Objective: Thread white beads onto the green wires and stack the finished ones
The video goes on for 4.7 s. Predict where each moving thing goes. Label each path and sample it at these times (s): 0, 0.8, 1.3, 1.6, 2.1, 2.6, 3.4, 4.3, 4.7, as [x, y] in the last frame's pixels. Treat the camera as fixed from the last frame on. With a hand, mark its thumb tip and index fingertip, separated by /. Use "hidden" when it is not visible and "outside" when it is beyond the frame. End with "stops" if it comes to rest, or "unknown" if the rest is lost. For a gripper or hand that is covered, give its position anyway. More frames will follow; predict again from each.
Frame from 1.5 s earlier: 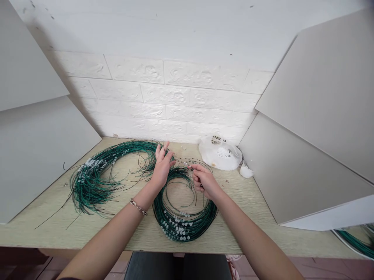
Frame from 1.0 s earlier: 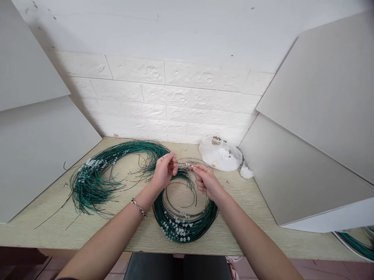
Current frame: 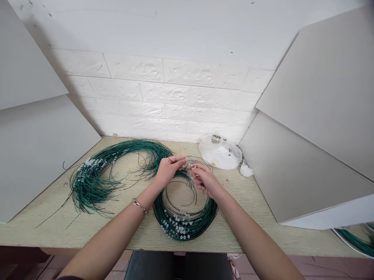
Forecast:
single green wire: [189, 164] [190, 167] [188, 166] [193, 179] [197, 182] [199, 171] [200, 160] [193, 166] [197, 166]
left hand: [187, 161]/[187, 159] [191, 166]/[190, 163] [174, 149]/[175, 147] [204, 149]/[206, 149] [220, 154]/[222, 156] [217, 156]/[217, 154] [179, 155]/[180, 152] [193, 167]/[194, 167] [195, 169]/[196, 168]
right hand: [192, 169]/[189, 168] [190, 169]/[191, 172] [191, 169]/[191, 172] [196, 181]/[196, 182] [203, 184]/[202, 186] [204, 172]/[204, 176] [203, 160]/[202, 163] [193, 166]/[195, 170] [198, 168]/[202, 168]

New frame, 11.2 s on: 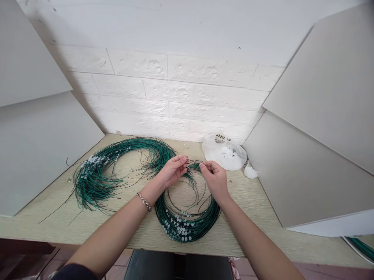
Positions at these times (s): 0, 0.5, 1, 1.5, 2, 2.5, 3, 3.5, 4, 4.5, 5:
left hand: [187, 159]/[187, 159] [187, 159]/[187, 158] [187, 158]/[187, 157] [189, 161]/[190, 160] [195, 167]/[197, 166] stops
right hand: [201, 165]/[200, 167] [200, 167]/[199, 169] [197, 169]/[197, 172] [201, 166]/[200, 166] [197, 169]/[195, 168] [199, 169]/[196, 167] [200, 169]/[197, 168] [199, 168]/[197, 167] [198, 170]/[195, 168] [197, 171]/[193, 169] [199, 170]/[196, 168]

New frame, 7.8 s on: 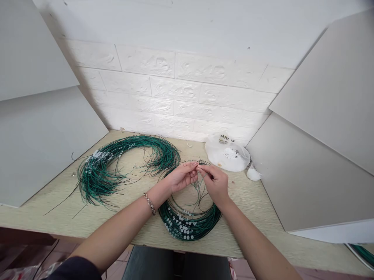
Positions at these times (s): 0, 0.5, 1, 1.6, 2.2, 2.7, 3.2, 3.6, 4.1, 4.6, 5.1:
right hand: [202, 171]/[196, 168] [202, 171]/[196, 169] [202, 170]/[197, 168] [202, 170]/[198, 168] [202, 170]/[199, 167] [207, 162]/[204, 164] [202, 166]/[200, 164] [207, 164]/[206, 165] [205, 166]/[206, 167] stops

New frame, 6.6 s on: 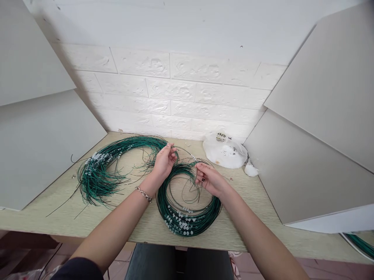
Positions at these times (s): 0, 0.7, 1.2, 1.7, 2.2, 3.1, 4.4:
single green wire: [188, 152] [195, 158] [184, 147] [177, 158] [146, 151] [86, 130] [143, 143]
small bunch of white beads: [193, 157] [196, 159] [159, 136] [150, 162] [94, 144] [42, 118] [120, 140]
left hand: [171, 144]/[174, 146] [189, 158]/[189, 153] [155, 140]/[157, 146] [147, 166]/[145, 169] [89, 146]/[92, 148] [39, 121]/[36, 125] [114, 140]/[114, 144]
right hand: [197, 165]/[196, 167] [201, 161]/[200, 164] [207, 160]/[202, 158] [206, 161]/[200, 157] [202, 161]/[196, 158] [199, 165]/[198, 161] [210, 157]/[209, 160]

